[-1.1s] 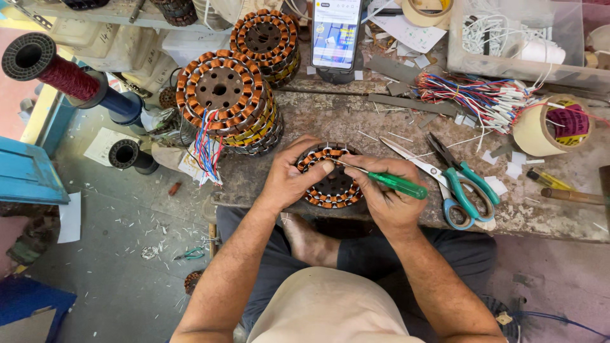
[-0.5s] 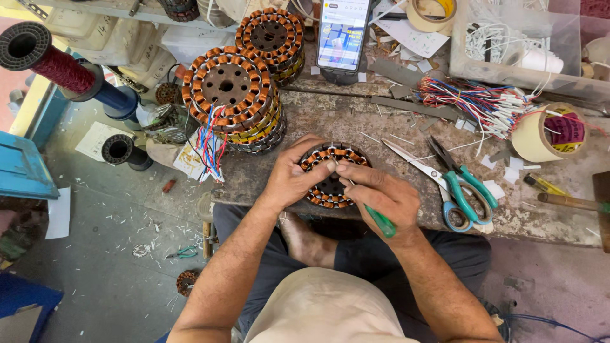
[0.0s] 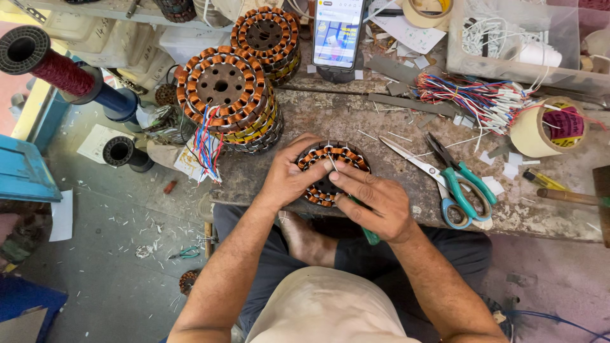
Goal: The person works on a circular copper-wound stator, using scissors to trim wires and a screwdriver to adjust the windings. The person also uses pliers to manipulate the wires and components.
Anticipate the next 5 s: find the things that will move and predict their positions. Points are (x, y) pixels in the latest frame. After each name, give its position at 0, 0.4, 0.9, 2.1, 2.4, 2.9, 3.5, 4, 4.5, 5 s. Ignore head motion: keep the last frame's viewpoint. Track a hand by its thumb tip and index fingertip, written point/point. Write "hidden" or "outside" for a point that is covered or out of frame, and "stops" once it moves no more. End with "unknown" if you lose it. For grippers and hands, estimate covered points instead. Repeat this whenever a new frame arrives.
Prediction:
green-handled screwdriver: (357, 210) (386, 192) (386, 187) (367, 210) (378, 203) (386, 184) (383, 186) stops
right hand: (337, 201)/(341, 197) (358, 179)/(367, 176) (359, 177)/(370, 173) (342, 199)/(345, 200) (348, 186)/(358, 188) (360, 176)/(372, 171) (358, 175)/(368, 172) (357, 175)/(368, 171) (357, 177)/(368, 173) (352, 179)/(360, 176)

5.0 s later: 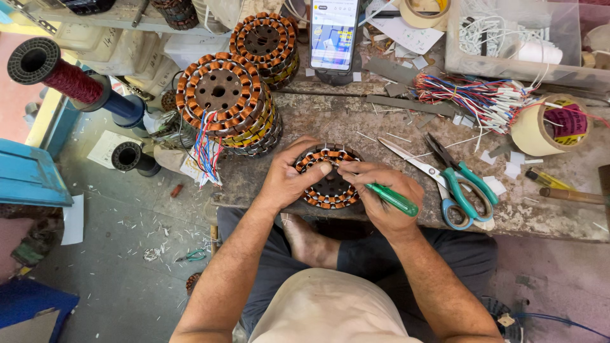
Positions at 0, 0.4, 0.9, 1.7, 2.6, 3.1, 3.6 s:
green-handled screwdriver: (377, 189) (365, 206) (388, 190) (377, 193) (378, 195) (379, 193) (375, 196)
right hand: (350, 179)/(357, 176) (344, 191)/(348, 198) (361, 181)/(368, 176) (348, 179)/(357, 176) stops

